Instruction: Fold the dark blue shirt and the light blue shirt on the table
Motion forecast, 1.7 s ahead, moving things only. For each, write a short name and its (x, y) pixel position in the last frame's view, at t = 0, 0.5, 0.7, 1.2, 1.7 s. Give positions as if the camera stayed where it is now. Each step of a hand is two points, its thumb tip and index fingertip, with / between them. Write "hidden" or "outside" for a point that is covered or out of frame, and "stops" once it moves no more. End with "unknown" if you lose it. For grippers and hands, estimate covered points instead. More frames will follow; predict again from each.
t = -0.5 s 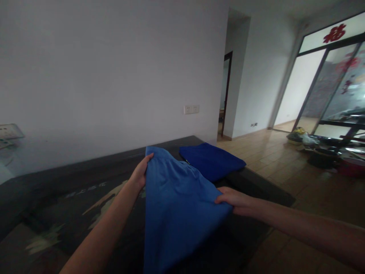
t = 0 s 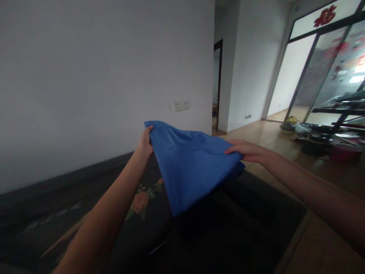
light blue shirt: (189, 162) (208, 164) (208, 163) (205, 165) (203, 162)
right hand: (225, 153)/(216, 147) (234, 159)/(229, 157) (232, 159)/(228, 156) (228, 159)/(224, 153) (214, 144)/(212, 143)

